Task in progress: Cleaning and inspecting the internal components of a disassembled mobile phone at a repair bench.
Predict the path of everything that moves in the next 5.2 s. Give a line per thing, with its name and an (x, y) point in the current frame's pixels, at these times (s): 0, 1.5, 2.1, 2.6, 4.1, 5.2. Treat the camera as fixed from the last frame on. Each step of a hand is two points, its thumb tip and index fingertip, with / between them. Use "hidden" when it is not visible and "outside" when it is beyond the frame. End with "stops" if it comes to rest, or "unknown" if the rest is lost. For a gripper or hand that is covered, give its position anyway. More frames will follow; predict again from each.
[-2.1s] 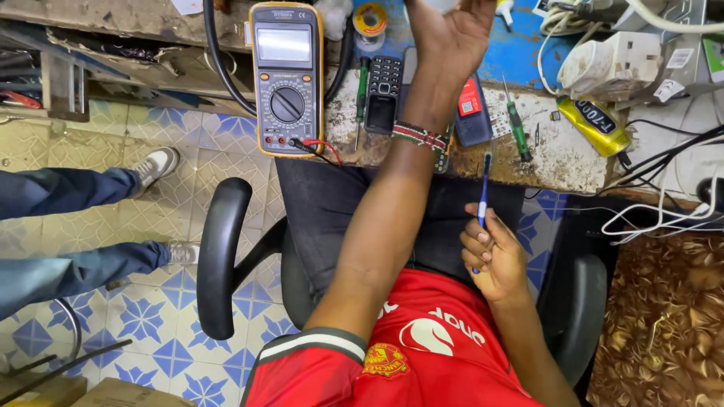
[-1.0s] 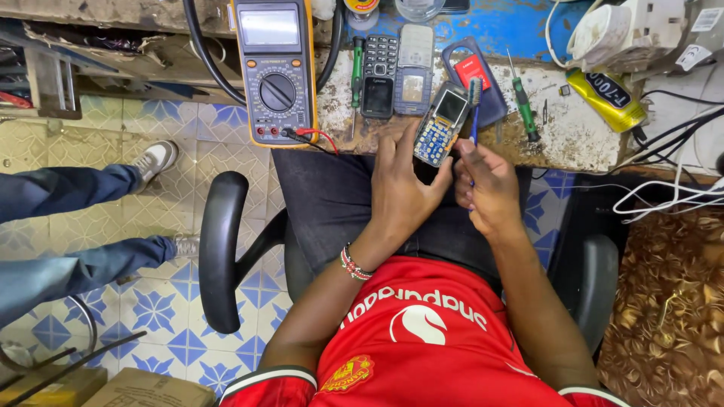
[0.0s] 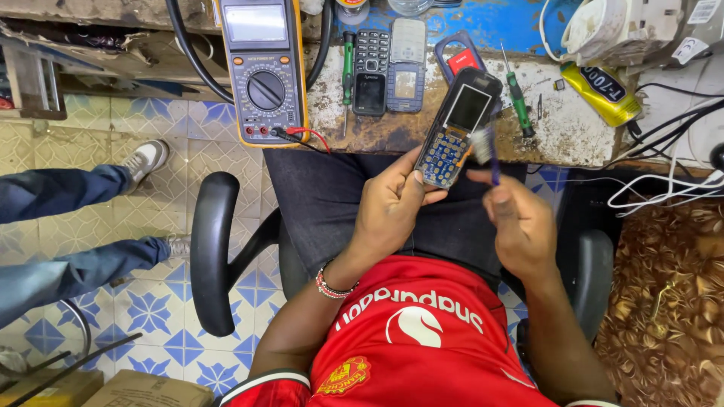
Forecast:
blue and white toothbrush: (493, 164) (465, 197) (458, 202) (479, 209) (487, 171) (466, 200)
left hand: (420, 175)/(433, 146) (423, 181)/(437, 149) (424, 182)/(430, 149) (420, 184)/(427, 150) (424, 193)/(434, 162) (423, 182)/(437, 148)
right hand: (498, 186)/(472, 169) (474, 213)/(471, 197) (474, 218)/(468, 200) (502, 221)/(491, 201) (510, 188)/(503, 174) (483, 209)/(476, 202)

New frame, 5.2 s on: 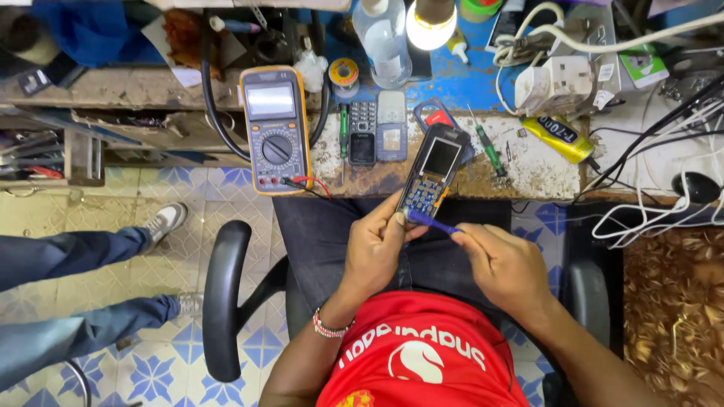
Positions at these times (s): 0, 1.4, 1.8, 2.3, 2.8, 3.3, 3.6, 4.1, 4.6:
opened phone body with screen and blue circuit board: (433, 173) (427, 171) (434, 176) (459, 191) (460, 193) (417, 172) (424, 180) stops
blue and white toothbrush: (442, 226) (440, 221) (455, 205) (510, 236) (504, 242) (489, 218) (508, 190) (496, 154) (479, 140)
left hand: (404, 213)/(413, 184) (392, 213)/(402, 187) (400, 215)/(410, 189) (412, 230)/(428, 205) (408, 233)/(426, 208) (398, 204)/(408, 186) (417, 218)/(422, 200) (421, 214)/(418, 199) (423, 216)/(414, 199)
right hand: (457, 233)/(451, 228) (455, 228)/(454, 222) (465, 225)/(461, 219) (521, 242)/(481, 243) (515, 248)/(487, 248) (501, 228)/(483, 227) (520, 201)/(491, 208) (488, 166)/(501, 154) (480, 150)/(478, 135)

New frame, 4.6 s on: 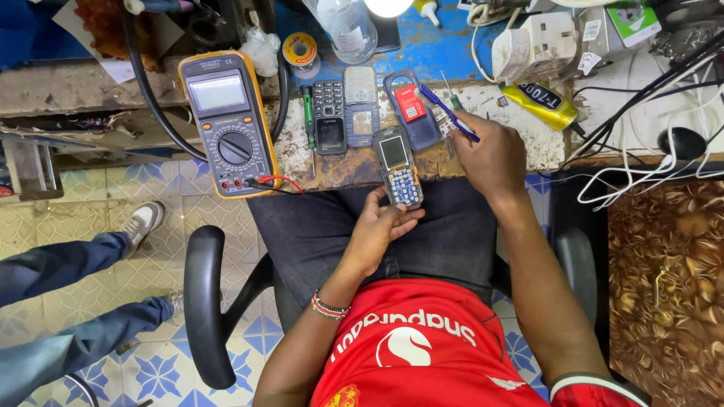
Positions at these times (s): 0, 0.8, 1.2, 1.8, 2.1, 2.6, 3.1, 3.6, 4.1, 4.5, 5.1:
blue and white toothbrush: (455, 119) (463, 111) (479, 182) (498, 238) (514, 257) (526, 262) (515, 257) (463, 232) (431, 247) (448, 225) (466, 138)
white keypad dome membrane: (446, 128) (448, 128) (417, 199) (387, 256) (401, 270) (404, 276) (401, 271) (364, 237) (395, 225) (399, 224) (415, 225)
left hand: (402, 207)/(392, 187) (421, 232)/(395, 214) (408, 216)/(413, 203) (405, 237)/(412, 237) (402, 254)/(402, 258) (405, 267)/(405, 267) (401, 260)/(399, 265) (377, 224)/(378, 226) (371, 219)/(372, 223) (371, 217)/(372, 222) (391, 220)/(389, 221)
right hand: (457, 130)/(453, 113) (467, 124)/(469, 113) (457, 197)/(457, 183) (457, 243)/(457, 226) (466, 272)/(460, 258) (464, 272)/(459, 274) (471, 271)/(459, 267) (468, 241)/(466, 246) (454, 239)/(456, 245) (470, 225)/(471, 232) (472, 151)/(475, 140)

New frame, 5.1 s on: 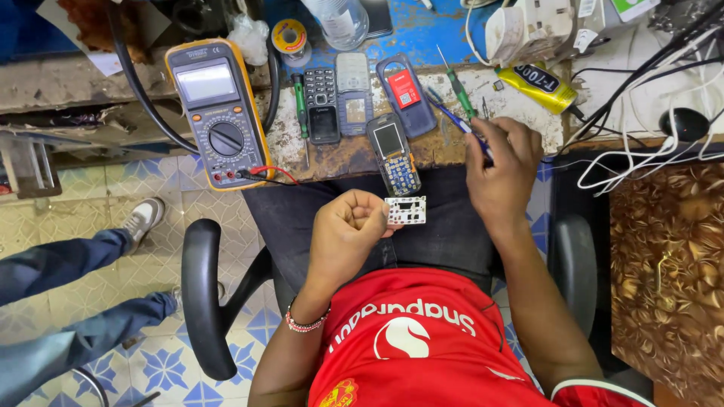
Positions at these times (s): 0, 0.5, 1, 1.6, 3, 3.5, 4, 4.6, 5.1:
opened phone body with screen and blue circuit board: (394, 155) (394, 155) (394, 155) (394, 155) (390, 170) stops
white keypad dome membrane: (405, 210) (412, 212) (413, 216) (443, 178) (406, 198) stops
left hand: (387, 209)/(385, 211) (392, 209)/(393, 210) (393, 209)/(396, 211) (378, 182)/(382, 194) (386, 205)/(381, 154) (395, 205)/(385, 158) (395, 200)/(388, 160) stops
right hand: (468, 138)/(471, 127) (440, 216)/(430, 212) (436, 214)/(440, 206) (451, 192)/(457, 186) (422, 216)/(415, 214) stops

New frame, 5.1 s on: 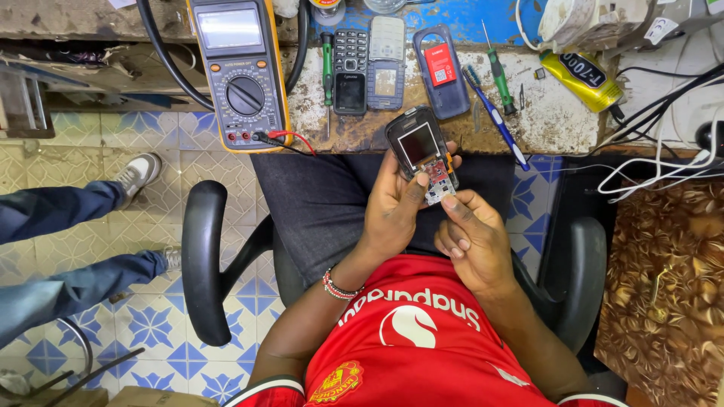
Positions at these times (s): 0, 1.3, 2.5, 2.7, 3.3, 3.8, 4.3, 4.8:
opened phone body with screen and blue circuit board: (422, 153) (423, 151) (422, 151) (421, 151) (420, 157) (419, 158) (428, 166) (438, 179)
white keypad dome membrane: (437, 182) (438, 184) (437, 185) (437, 185) (438, 188) (438, 189) (439, 200) (441, 214)
left hand: (427, 177)/(424, 136) (430, 178)/(424, 138) (431, 179)/(427, 140) (429, 178)/(423, 137) (432, 184)/(427, 140) (430, 188)/(427, 143) (428, 193)/(436, 156) (433, 206)/(449, 169)
right hand: (449, 201)/(444, 203) (451, 202)/(447, 206) (451, 204)/(446, 207) (450, 205)/(445, 207) (423, 219)/(472, 188) (429, 214)/(473, 193) (453, 219)/(469, 195) (450, 232)/(447, 228)

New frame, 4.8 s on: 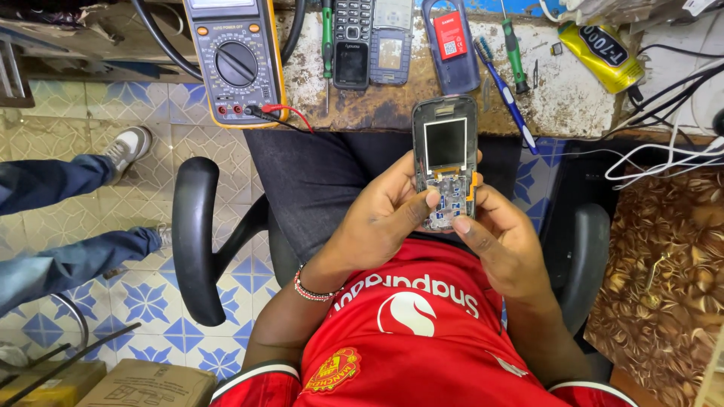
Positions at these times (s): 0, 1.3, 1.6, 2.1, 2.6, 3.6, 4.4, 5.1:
opened phone body with screen and blue circuit board: (446, 162) (450, 168) (452, 170) (455, 174) (459, 179) (464, 182) (452, 189) (446, 187)
white keypad dome membrane: (448, 200) (444, 209) (445, 210) (446, 214) (451, 221) (454, 226) (441, 226) (438, 227)
left hand: (441, 191)/(459, 151) (441, 213)/(462, 163) (441, 213)/(464, 163) (452, 227)/(466, 163) (453, 233)/(471, 169) (450, 218)/(476, 174) (461, 216)/(473, 187) (464, 214)/(473, 193)
right hand: (456, 219)/(452, 214) (459, 230)/(450, 208) (455, 230)/(450, 209) (458, 232)/(453, 216) (475, 224)/(458, 212) (464, 223)/(464, 223) (453, 227)/(457, 226) (449, 232)/(456, 222)

